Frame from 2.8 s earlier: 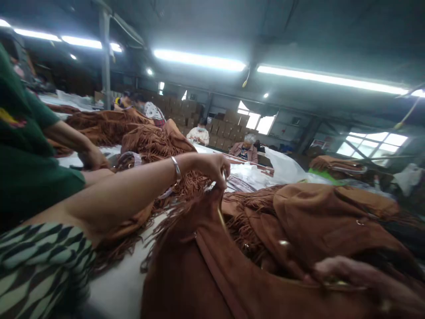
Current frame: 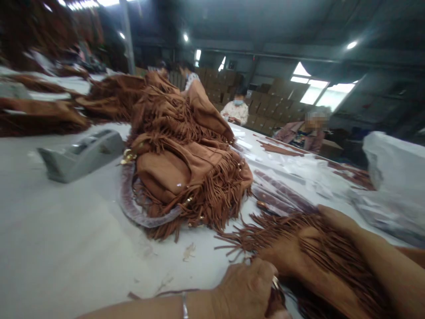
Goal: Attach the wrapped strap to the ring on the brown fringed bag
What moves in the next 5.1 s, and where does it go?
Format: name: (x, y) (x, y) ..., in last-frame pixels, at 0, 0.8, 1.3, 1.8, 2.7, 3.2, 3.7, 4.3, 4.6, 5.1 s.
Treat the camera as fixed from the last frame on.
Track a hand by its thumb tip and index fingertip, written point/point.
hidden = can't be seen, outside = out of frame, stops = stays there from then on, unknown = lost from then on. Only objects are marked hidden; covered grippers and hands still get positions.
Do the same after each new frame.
brown fringed suede bag: (274, 306) outside hidden hidden hidden outside hidden hidden hidden hidden
left hand: outside/(280, 284) (319, 276)/(296, 281) unknown

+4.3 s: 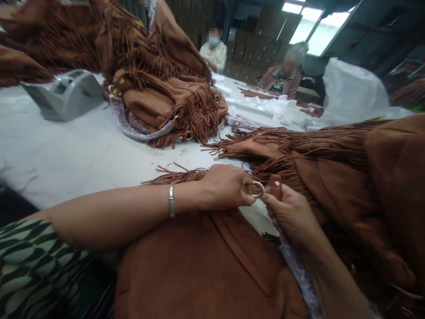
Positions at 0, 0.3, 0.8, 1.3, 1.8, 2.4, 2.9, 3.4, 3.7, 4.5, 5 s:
brown fringed suede bag: (203, 270) (202, 276) (208, 281) (208, 284) (207, 283) (208, 287) (199, 280) (200, 280) (203, 280) (197, 280) (191, 278)
plastic-wrapped strap: (297, 266) (296, 267) (302, 277) (302, 275) (295, 272) (296, 277) (289, 276) (290, 274) (293, 274) (300, 286) (285, 288)
left hand: (253, 200)/(246, 197) (250, 201)/(244, 198) (256, 206)/(247, 198) (255, 205)/(246, 199) (252, 210)/(241, 202) (247, 208)/(245, 200) (256, 204)/(250, 197) (254, 204)/(250, 193) (250, 209)/(248, 202) (249, 207)/(252, 201) (257, 192)/(251, 187)
right hand: (257, 192)/(266, 195) (261, 191)/(266, 195) (263, 195)/(269, 201) (265, 195)/(271, 203) (257, 193)/(264, 201) (256, 201)/(260, 203) (260, 199)/(264, 198) (261, 196)/(261, 197) (261, 194)/(262, 202) (264, 192)/(264, 202) (272, 187)/(265, 191)

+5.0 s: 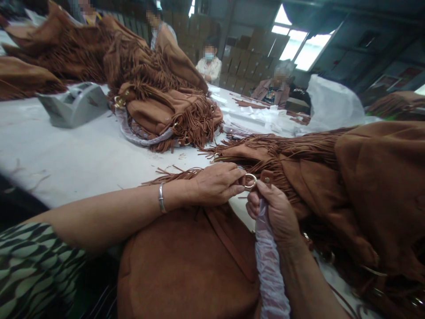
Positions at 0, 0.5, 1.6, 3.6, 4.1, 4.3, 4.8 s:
brown fringed suede bag: (189, 264) (187, 269) (211, 283) (215, 285) (213, 286) (216, 286) (212, 284)
plastic-wrapped strap: (268, 264) (258, 261) (324, 292) (306, 281) (308, 299) (305, 291) (297, 266)
left hand: (246, 186)/(241, 183) (252, 185)/(242, 185) (245, 210)/(233, 200) (235, 210)/(232, 202) (233, 207)/(233, 201) (232, 208)/(232, 201) (233, 218)/(232, 209)
right hand: (257, 181)/(253, 186) (244, 186)/(245, 189) (259, 209)/(263, 228) (235, 211)/(256, 230) (244, 212)/(250, 226) unknown

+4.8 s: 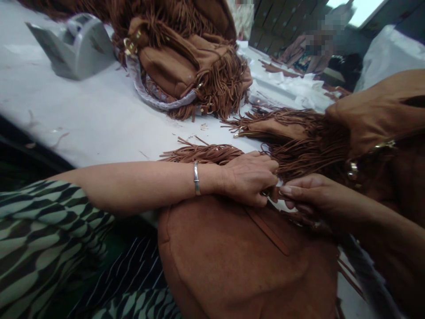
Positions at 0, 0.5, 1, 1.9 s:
brown fringed suede bag: (242, 255) (242, 254) (236, 250) (231, 245)
plastic-wrapped strap: (359, 261) (357, 250) (347, 267) (395, 262)
left hand: (267, 199)/(265, 190) (279, 196)/(263, 182) (264, 183)/(259, 182) (282, 182)/(285, 166)
right hand: (280, 188)/(292, 207) (289, 179)/(302, 199) (277, 180)/(283, 194) (320, 175)/(301, 179)

